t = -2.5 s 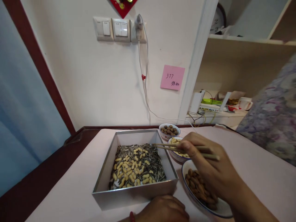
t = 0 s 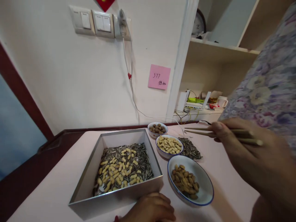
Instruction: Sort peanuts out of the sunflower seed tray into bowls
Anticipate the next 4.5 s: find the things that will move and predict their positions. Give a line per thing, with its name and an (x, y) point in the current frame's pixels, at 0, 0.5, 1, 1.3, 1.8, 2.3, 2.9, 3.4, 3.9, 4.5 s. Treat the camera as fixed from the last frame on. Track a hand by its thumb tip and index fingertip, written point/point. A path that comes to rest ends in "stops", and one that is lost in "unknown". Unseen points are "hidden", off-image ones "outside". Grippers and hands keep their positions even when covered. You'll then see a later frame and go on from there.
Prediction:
pair of wooden chopsticks: (222, 134) (165, 152) (148, 160) (147, 160) (154, 155) (213, 133) (153, 155) (145, 161) (172, 150) (206, 137)
right hand: (215, 125)/(211, 132) (160, 145)/(162, 159) (143, 153)/(146, 165) (142, 153)/(146, 165) (151, 148)/(158, 162) (207, 124)/(205, 132) (150, 147)/(155, 161) (141, 154)/(146, 166) (168, 142)/(169, 155) (200, 128)/(191, 134)

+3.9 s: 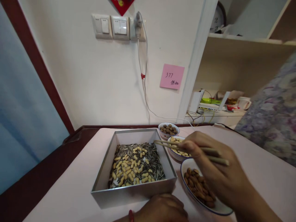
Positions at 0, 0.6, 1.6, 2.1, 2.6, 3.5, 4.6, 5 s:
pair of wooden chopsticks: (191, 150) (233, 139) (162, 156) (233, 140) (244, 134) (172, 158) (246, 144) (233, 132)
right hand: (186, 143)/(186, 156) (225, 130)/(213, 136) (159, 149)/(163, 161) (223, 132)/(215, 138) (235, 124)/(225, 134) (165, 150)/(172, 164) (235, 133)/(226, 141) (229, 123)/(222, 132)

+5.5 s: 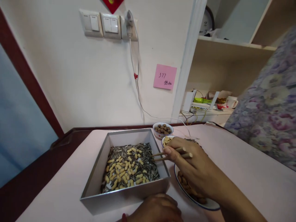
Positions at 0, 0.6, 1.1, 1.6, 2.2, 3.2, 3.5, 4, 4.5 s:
pair of wooden chopsticks: (172, 155) (164, 156) (163, 156) (162, 156) (178, 150) (162, 156) (163, 155) (217, 142) (219, 128)
right hand: (165, 146)/(173, 160) (158, 147)/(164, 160) (158, 147)/(164, 159) (157, 147)/(163, 160) (176, 140)/(177, 156) (157, 146)/(164, 160) (158, 146)/(165, 159) (209, 130)/(200, 140) (220, 118)/(211, 130)

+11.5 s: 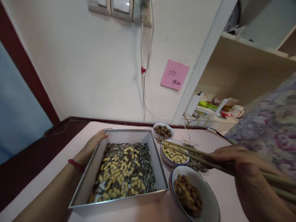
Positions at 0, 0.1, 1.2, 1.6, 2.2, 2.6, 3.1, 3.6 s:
pair of wooden chopsticks: hidden (214, 168) (169, 168) (183, 168) (204, 168) (167, 165) (172, 166) (244, 155)

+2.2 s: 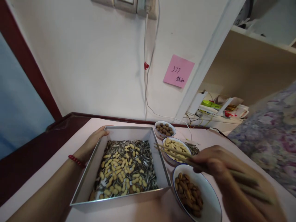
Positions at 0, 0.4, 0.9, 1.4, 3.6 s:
pair of wooden chopsticks: (210, 168) (169, 164) (176, 164) (254, 155) (203, 172)
right hand: (198, 160)/(188, 168) (164, 156)/(167, 172) (172, 155)/(175, 173) (254, 148)/(242, 150) (191, 164)/(186, 179)

